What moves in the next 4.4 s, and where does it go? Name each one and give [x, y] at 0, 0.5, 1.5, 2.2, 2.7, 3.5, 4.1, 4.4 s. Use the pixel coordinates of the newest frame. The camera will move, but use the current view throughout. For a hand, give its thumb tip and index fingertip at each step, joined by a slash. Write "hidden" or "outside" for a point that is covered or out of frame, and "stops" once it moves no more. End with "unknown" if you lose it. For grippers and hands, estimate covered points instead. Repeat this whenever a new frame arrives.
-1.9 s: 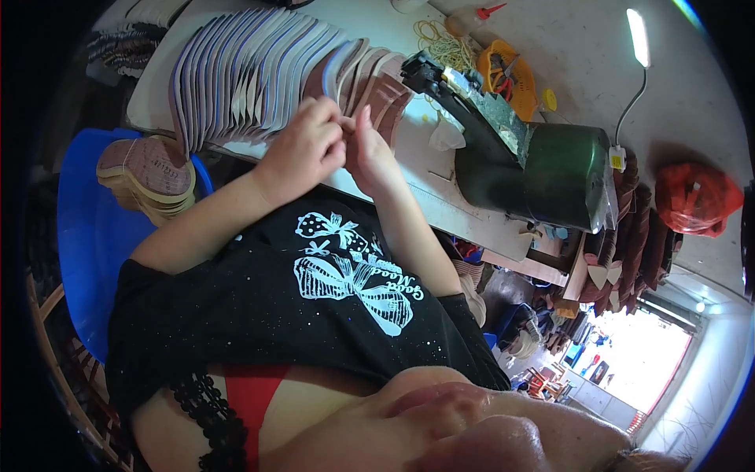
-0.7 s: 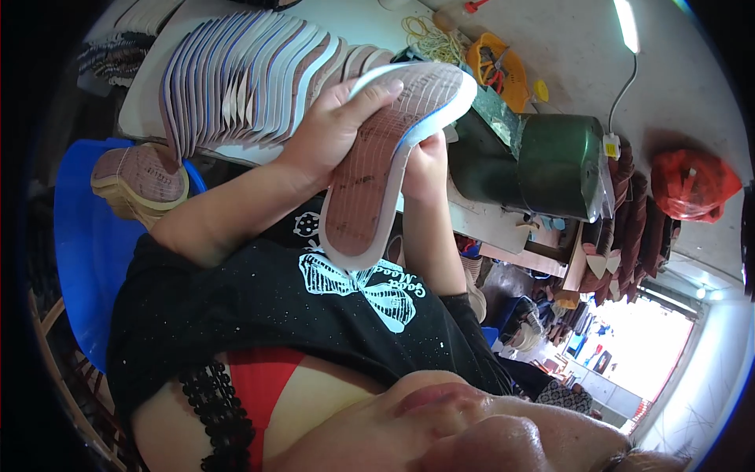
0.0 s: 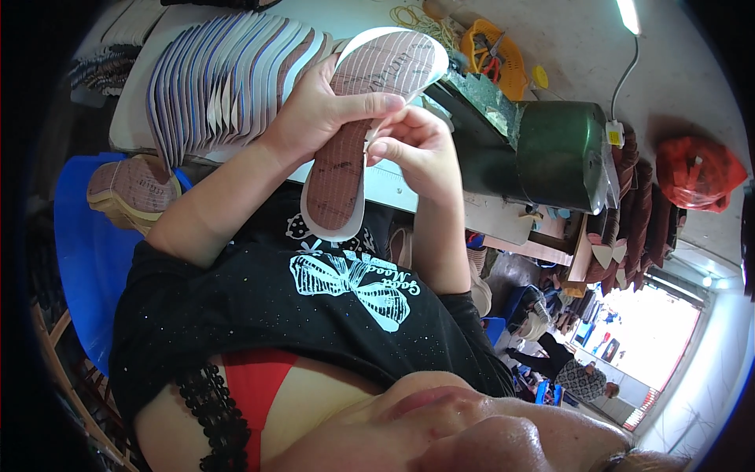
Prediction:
pink insole with white edging: [352, 136] [368, 101] [411, 56] [386, 39] [381, 33] [343, 69] [341, 176] [342, 195]
left hand: [398, 106]/[394, 69] [396, 50]/[391, 40] [433, 14]/[398, 15] [416, 42]/[397, 30] [413, 39]/[392, 30] [395, 68]/[385, 61] [372, 158]/[396, 130] [366, 172]/[391, 149]
right hand: [375, 140]/[370, 130] [390, 94]/[381, 110] [420, 86]/[401, 79] [435, 60]/[402, 59] [433, 59]/[407, 52] [412, 90]/[398, 92] [417, 140]/[402, 138] [410, 168]/[412, 157]

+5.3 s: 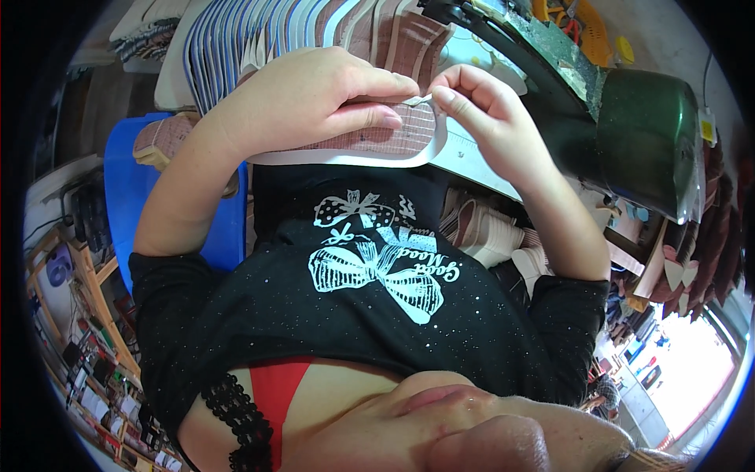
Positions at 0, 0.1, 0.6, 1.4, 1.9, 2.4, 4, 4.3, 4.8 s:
pink insole with white edging: [360, 139] [356, 135] [375, 86] outside outside [382, 37] [461, 21] [466, 11] [455, 2]
left hand: [391, 120]/[405, 94] [387, 114]/[398, 93] [405, 67]/[389, 49] outside outside outside/[427, 4] outside outside outside
right hand: [431, 102]/[428, 97] [429, 108]/[424, 93] [436, 76]/[420, 79] [497, 7]/outside [509, 7]/[462, 3] [498, 7]/[468, 7] [457, 20]/[429, 24] [482, 7]/[449, 7] [509, 4]/[459, 9]

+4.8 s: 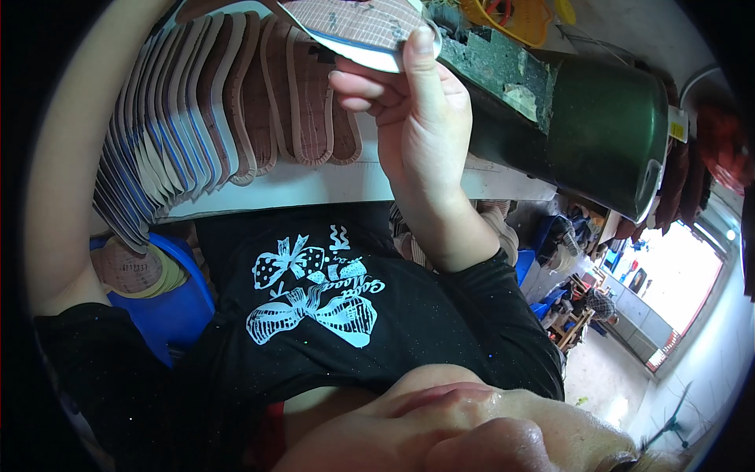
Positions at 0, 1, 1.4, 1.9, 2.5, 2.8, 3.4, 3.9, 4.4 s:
pink insole with white edging: [354, 24] [348, 139] [367, 130] [387, 60] [279, 186] [254, 192] [255, 77] stops
pink insole with white edging: hidden hidden hidden hidden hidden hidden [242, 97] [237, 88] [253, 162]
left hand: outside [398, 35]/[334, 76] [368, 32]/[319, 64] outside [254, 168]/[189, 80] [204, 133]/[177, 89] [220, 116]/[213, 82] [233, 117]/[223, 91] [181, 141]/[256, 134]
right hand: [435, 29]/[361, 41] [376, 101]/[357, 83] [373, 87]/[347, 73] [398, 83]/[364, 90] [285, 225]/[268, 215] [285, 227]/[276, 227] [266, 163]/[270, 119] [242, 157]/[241, 113] [316, 203]/[331, 123]

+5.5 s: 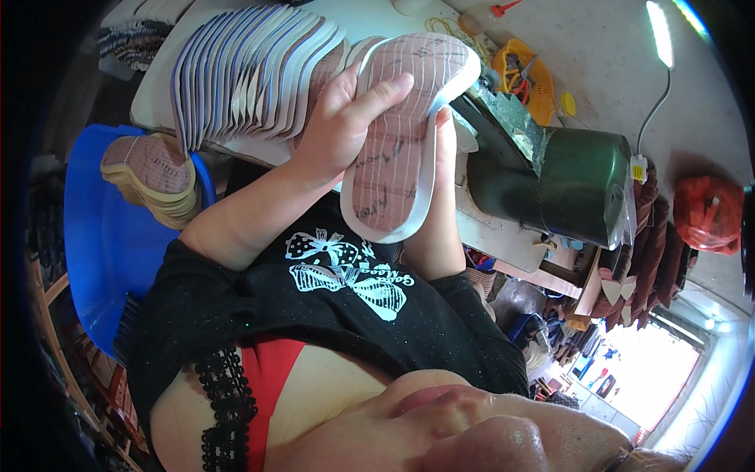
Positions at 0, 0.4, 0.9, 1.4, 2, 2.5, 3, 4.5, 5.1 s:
pink insole with white edging: [395, 136] [385, 111] [371, 145] [361, 136] [399, 95] [440, 89] [447, 78] [383, 58] [417, 116]
left hand: [402, 78]/[412, 64] [390, 94]/[399, 78] [412, 106]/[418, 86] [413, 120]/[408, 53] [430, 44]/[425, 37] [459, 45]/[448, 41] [472, 38]/[436, 23] [444, 66]/[417, 63] [460, 57]/[417, 69]
right hand: [448, 104]/[399, 76] [403, 123]/[399, 112] [397, 149]/[395, 117] [381, 153]/[378, 142] [422, 96]/[407, 109] [460, 123]/[440, 118] [455, 107]/[432, 101] [476, 80]/[444, 74] [419, 148]/[402, 141]

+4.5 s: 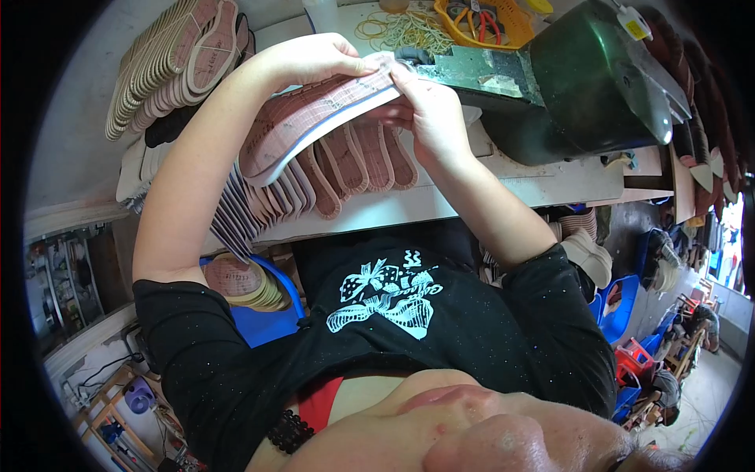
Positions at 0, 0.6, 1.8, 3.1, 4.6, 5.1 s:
pink insole with white edging: [319, 112] [383, 142] [367, 67] [396, 129] [292, 154] [292, 154]
pink insole with white edging: hidden hidden hidden hidden [188, 201] [316, 162]
left hand: [375, 73]/[355, 87] [381, 53]/[360, 92] [371, 53]/[379, 43] [377, 91]/[351, 116] [200, 202]/[164, 206] [262, 133]/[279, 104]
right hand: [400, 67]/[375, 82] [388, 170]/[378, 169] [382, 79]/[362, 91] [387, 98]/[376, 99] [350, 218]/[351, 204] [358, 195]/[345, 176]

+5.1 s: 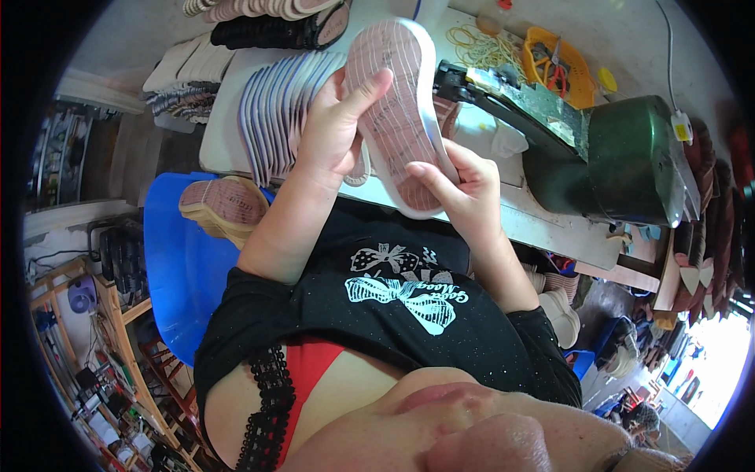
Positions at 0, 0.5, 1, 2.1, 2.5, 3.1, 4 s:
pink insole with white edging: [398, 118] [433, 161] [428, 125] [462, 105] [472, 91] [458, 69] [431, 64]
left hand: [371, 67]/[383, 55] [439, 106]/[454, 104] [452, 128]/[442, 87] [462, 54]/[449, 55] [470, 41]/[453, 49] [476, 70]/[469, 60] [467, 69]/[444, 64]
right hand: [420, 164]/[415, 143] [449, 152]/[432, 123] [430, 152]/[430, 145] [483, 97]/[475, 107] [485, 126]/[464, 127] [491, 84]/[466, 87] [497, 86]/[471, 87]

